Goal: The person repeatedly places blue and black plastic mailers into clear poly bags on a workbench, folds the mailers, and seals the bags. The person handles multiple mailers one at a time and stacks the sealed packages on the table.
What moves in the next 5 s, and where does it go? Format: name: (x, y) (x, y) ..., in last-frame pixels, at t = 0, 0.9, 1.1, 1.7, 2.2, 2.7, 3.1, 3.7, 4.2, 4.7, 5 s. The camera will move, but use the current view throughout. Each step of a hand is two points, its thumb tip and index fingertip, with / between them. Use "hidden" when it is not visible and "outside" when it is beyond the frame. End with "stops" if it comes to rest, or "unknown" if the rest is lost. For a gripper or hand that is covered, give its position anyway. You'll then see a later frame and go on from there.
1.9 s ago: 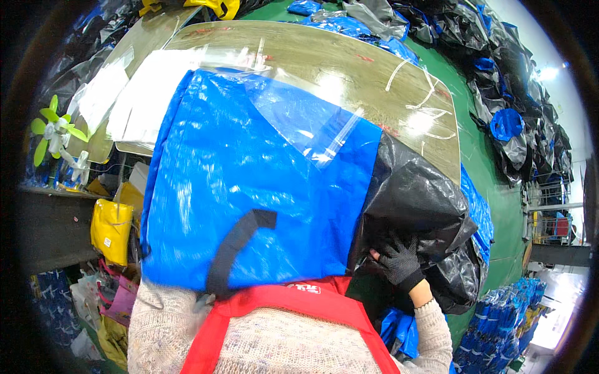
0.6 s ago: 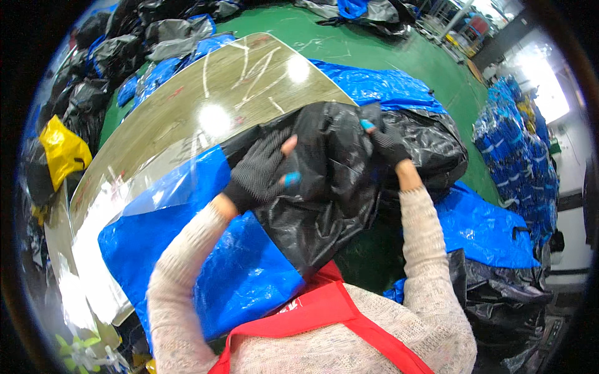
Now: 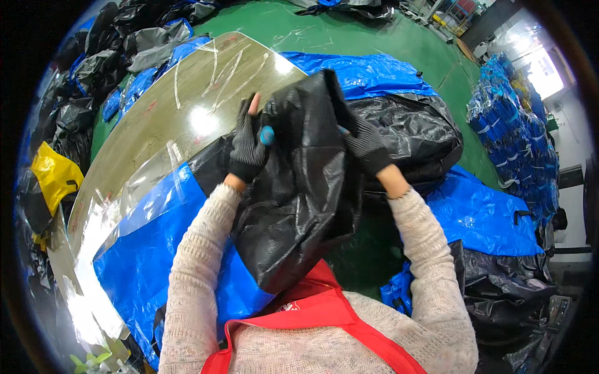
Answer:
blue and black plastic mailer: (245, 220) (241, 206) (241, 206) (231, 205) (207, 228) (207, 219) (222, 207) (212, 209) (219, 200) (220, 194) (226, 185)
left hand: (280, 137)/(267, 103) (318, 198)/(328, 167) (316, 199)/(329, 170) (295, 183)/(298, 157) (143, 300)/(130, 290) (149, 304)/(147, 300) (130, 274)/(105, 264) (163, 236)/(146, 217) (220, 216)/(201, 183) (279, 176)/(257, 140) (292, 169)/(266, 133)
right hand: (334, 120)/(340, 109) (346, 139)/(350, 92) (358, 213)/(339, 194) (271, 134)/(272, 127) (282, 118)/(288, 114) (286, 109)/(293, 104) (291, 116)/(298, 112) (232, 196)/(214, 172) (277, 148)/(270, 124) (341, 124)/(354, 122) (321, 134)/(336, 116)

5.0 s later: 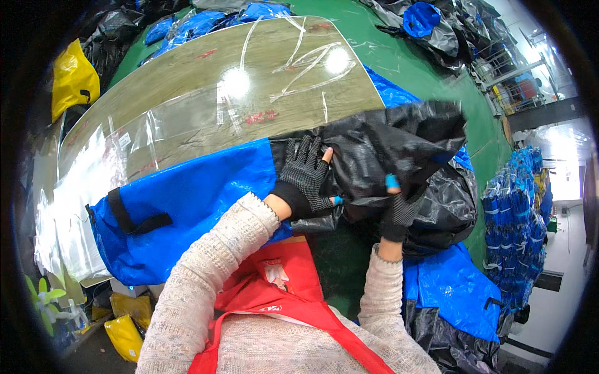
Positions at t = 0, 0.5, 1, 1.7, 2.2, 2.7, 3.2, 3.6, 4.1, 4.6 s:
blue and black plastic mailer: (262, 182) (207, 201) (209, 214) (198, 217) (198, 219) (204, 214) (200, 227) (266, 185) (275, 195) (291, 237)
left hand: (335, 195)/(325, 147) (271, 250)/(280, 220) (226, 213)/(217, 175) (110, 217)/(109, 216) (118, 213)/(110, 216) (118, 233)/(122, 229) (100, 222)/(114, 206) (317, 187)/(315, 163) (295, 183)/(309, 155) (257, 163)/(284, 166)
right hand: (384, 181)/(401, 167) (277, 247)/(264, 205) (227, 206)/(232, 166) (208, 199)/(199, 170) (206, 198)/(199, 168) (200, 195)/(201, 166) (201, 203)/(203, 184) (221, 219)/(220, 203) (298, 207)/(319, 166) (359, 221)/(356, 207)

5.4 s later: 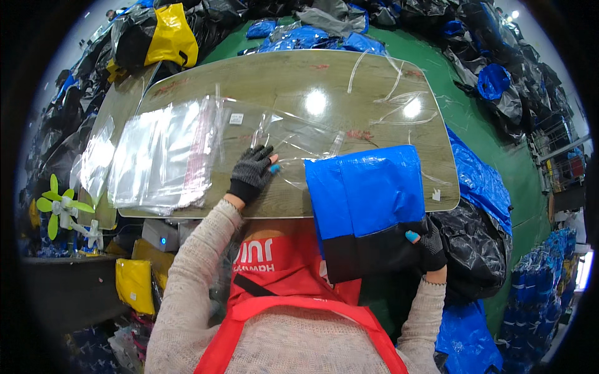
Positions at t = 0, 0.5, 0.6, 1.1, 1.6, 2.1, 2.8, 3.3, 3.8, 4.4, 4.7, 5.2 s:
blue and black plastic mailer: (367, 208) (404, 228) (397, 236) (435, 204) (392, 237) (378, 237) (290, 245) (299, 245) (293, 251) (297, 255) (301, 252) (301, 253)
clear poly bag: (281, 148) (316, 139) (336, 148) (308, 166) (300, 156) (299, 154) (286, 138) (307, 143) (315, 153) (312, 163) (311, 167) (315, 179)
left hand: (280, 171)/(276, 155) (327, 112)/(330, 112) (360, 112)/(368, 105) (305, 165)/(307, 146) (318, 191)/(312, 185) (318, 175)/(316, 176) (277, 206)/(277, 189) (268, 204)/(251, 177) (261, 198)/(262, 192) (261, 266)/(254, 236) (250, 219)/(253, 208) (266, 265)/(261, 245)
right hand: (407, 230)/(409, 213) (437, 257)/(437, 240) (432, 263)/(432, 244) (463, 231)/(463, 223) (433, 252)/(434, 233) (412, 254)/(414, 235) (339, 197)/(339, 200) (350, 215)/(358, 216) (350, 244)/(350, 242) (336, 271)/(344, 260) (354, 236)/(346, 235) (331, 271)/(346, 256)

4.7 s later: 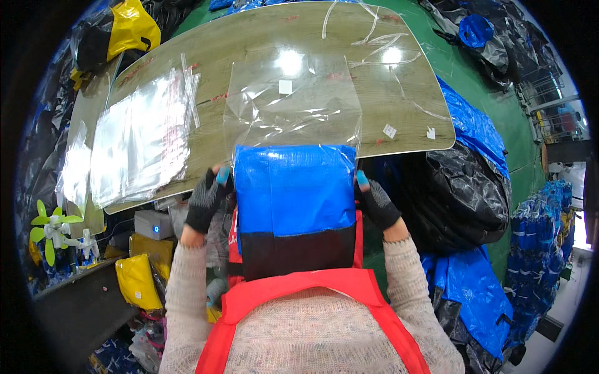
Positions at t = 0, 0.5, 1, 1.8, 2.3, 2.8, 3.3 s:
blue and black plastic mailer: (296, 208) (296, 209) (300, 205) (299, 215) (312, 220) (300, 218) (306, 221)
clear poly bag: (293, 117) (299, 128) (301, 126) (299, 148) (313, 164) (298, 161) (301, 168)
left hand: (236, 181)/(238, 171) (260, 228)/(252, 208) (283, 194)/(274, 169) (257, 241)/(248, 214) (266, 269)/(267, 243) (245, 231)/(247, 201) (251, 221)/(252, 194)
right hand: (350, 182)/(341, 183) (332, 223)/(344, 206) (307, 191)/(310, 160) (330, 240)/(339, 215) (350, 247)/(350, 219) (352, 218)/(350, 194) (355, 213)/(358, 181)

